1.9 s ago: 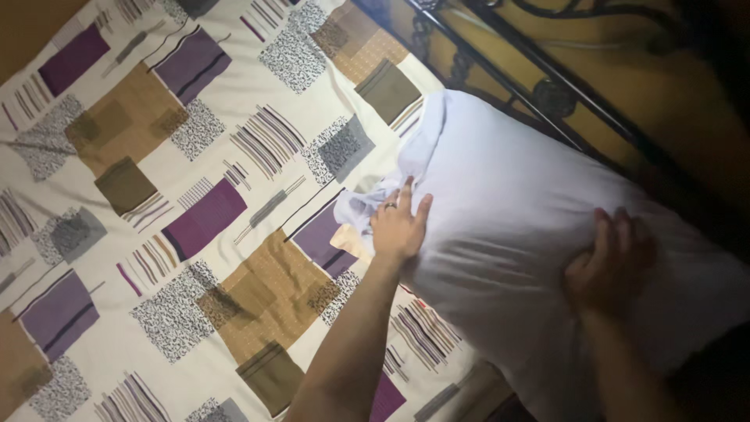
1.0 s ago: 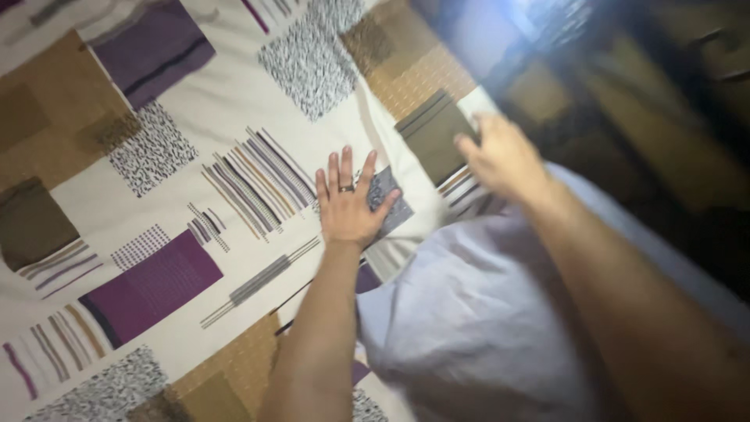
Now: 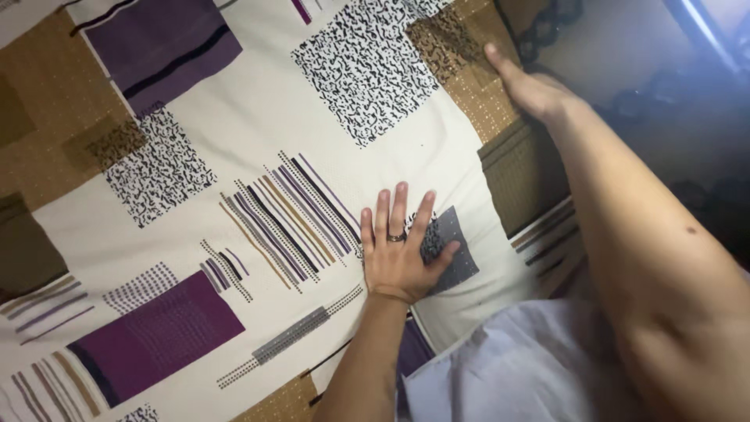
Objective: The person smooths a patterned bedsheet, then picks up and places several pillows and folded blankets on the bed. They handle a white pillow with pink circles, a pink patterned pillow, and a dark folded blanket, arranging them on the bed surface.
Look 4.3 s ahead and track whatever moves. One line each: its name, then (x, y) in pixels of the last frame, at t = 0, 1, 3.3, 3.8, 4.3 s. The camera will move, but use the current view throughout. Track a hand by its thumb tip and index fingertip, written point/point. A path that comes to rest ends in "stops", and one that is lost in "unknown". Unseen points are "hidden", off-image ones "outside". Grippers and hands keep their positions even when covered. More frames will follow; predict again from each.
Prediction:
left hand: (456, 246)/(430, 193) (456, 237)/(431, 187) (371, 97)/(343, 51) (370, 96)/(340, 49) (367, 91)/(338, 43)
right hand: (492, 44)/(522, 78) (490, 44)/(500, 61) unknown

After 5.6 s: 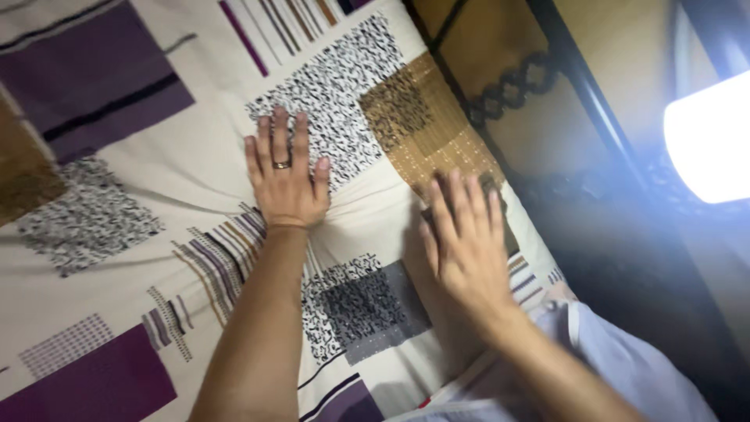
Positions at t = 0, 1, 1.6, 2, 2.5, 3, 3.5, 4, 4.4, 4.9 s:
left hand: (324, 157)/(301, 115) (552, 16)/outside outside (669, 48)/(581, 26) (603, 259)/(507, 220) outside outside outside outside unknown
right hand: (433, 226)/(446, 180) outside outside outside (660, 104)/(614, 64) (662, 367)/(610, 308) outside/(601, 370) outside/(503, 419) outside outside

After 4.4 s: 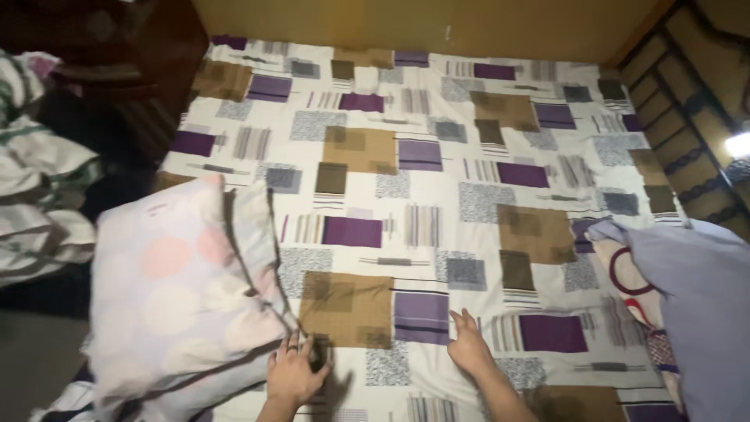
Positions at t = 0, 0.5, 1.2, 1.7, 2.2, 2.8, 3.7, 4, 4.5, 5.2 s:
lilac pillow with pink and cream circles: (173, 293) (173, 293) (173, 293) (183, 288) (300, 268) (398, 301) (405, 239) stops
white pillow with pink circles: (255, 264) (255, 264) (255, 264) (255, 264) (192, 298) (211, 276) (283, 288) (379, 272) (600, 276) outside
left hand: (329, 365)/(308, 334) (276, 382)/(245, 354) (113, 349)/(85, 344) (125, 336)/(128, 335) (198, 315)/(185, 323) (196, 307)/(180, 298) (245, 309)/(238, 297) (339, 293)/(334, 280) (576, 277)/(561, 263) outside
right hand: (456, 345)/(455, 314) (399, 334)/(391, 304) (252, 309)/(258, 291) (158, 285)/(192, 274) (288, 287)/(315, 272) (443, 325)/(446, 303) (359, 360)/(371, 329) (438, 351)/(459, 316) (669, 351)/(695, 316) outside

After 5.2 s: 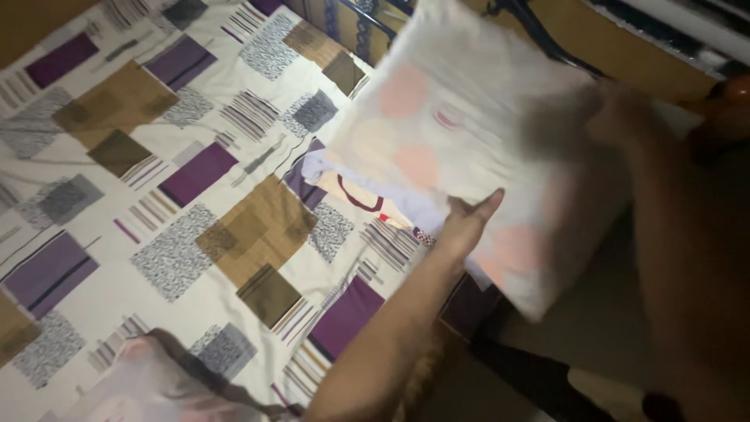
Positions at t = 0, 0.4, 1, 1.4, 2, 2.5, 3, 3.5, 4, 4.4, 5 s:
lilac pillow with pink and cream circles: (152, 387) (152, 387) (152, 387) (152, 387) (152, 387) (152, 387) (152, 387) (152, 387) (152, 387) (210, 409) outside
white pillow with pink circles: (480, 152) (490, 155) (487, 161) (471, 165) stops
left hand: (504, 187)/(461, 196) (478, 116)/(465, 73) (455, 128)/(443, 96) (301, 272)/(277, 262) outside outside outside outside outside outside outside
right hand: (599, 94)/(600, 57) (548, 155)/(553, 127) (530, 160)/(541, 130) (507, 173)/(510, 149) (293, 404)/(270, 391) outside outside outside outside outside outside

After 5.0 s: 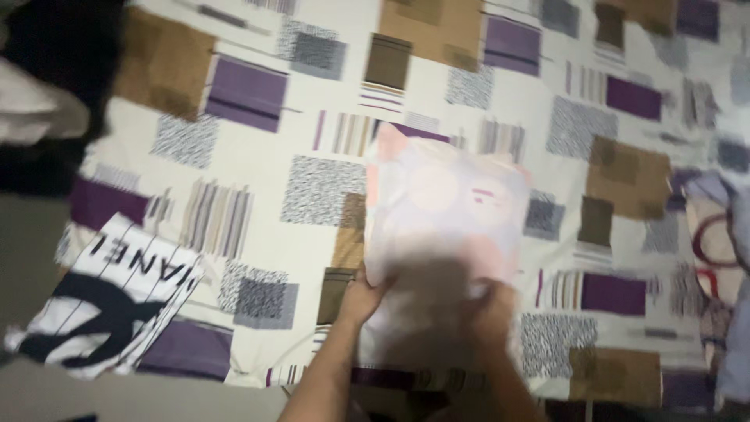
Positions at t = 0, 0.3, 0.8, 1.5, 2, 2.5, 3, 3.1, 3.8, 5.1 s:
lilac pillow with pink and cream circles: (443, 246) (440, 259) (515, 274) (293, 339) outside outside outside outside outside outside
left hand: (389, 279)/(361, 262) (413, 278)/(373, 264) (479, 290)/(450, 284) (208, 397)/(240, 361) outside outside outside outside outside outside
right hand: (455, 302)/(490, 275) (484, 316)/(514, 300) (580, 315)/(573, 300) (403, 299)/(383, 271) outside outside outside outside (161, 376)/(162, 357) outside

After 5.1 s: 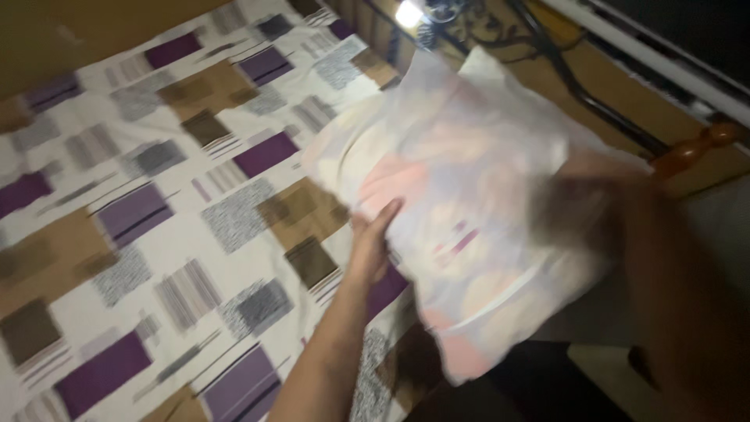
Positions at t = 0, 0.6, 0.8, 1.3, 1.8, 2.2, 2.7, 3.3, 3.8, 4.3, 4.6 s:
lilac pillow with pink and cream circles: (463, 217) (523, 160) (482, 170) (482, 170) (482, 170) (482, 170) (482, 170) (482, 170) (482, 170) (482, 170) hidden
left hand: (396, 205)/(379, 197) (422, 218)/(399, 223) (386, 237)/(373, 245) (405, 245)/(394, 249) (346, 291)/(344, 296) (265, 332)/(258, 335) (205, 318)/(198, 322) (242, 176)/(231, 169) (260, 176)/(246, 151) (258, 174)/(245, 144) (285, 109)/(272, 97)
right hand: (540, 179)/(541, 169) (573, 138)/(574, 127) (569, 148)/(567, 136) (571, 165)/(568, 150) (542, 188)/(542, 165) (413, 280)/(403, 261) (363, 262)/(349, 241) (348, 194)/(342, 181) (351, 159)/(347, 152) (340, 127)/(351, 118) (342, 129)/(354, 118)

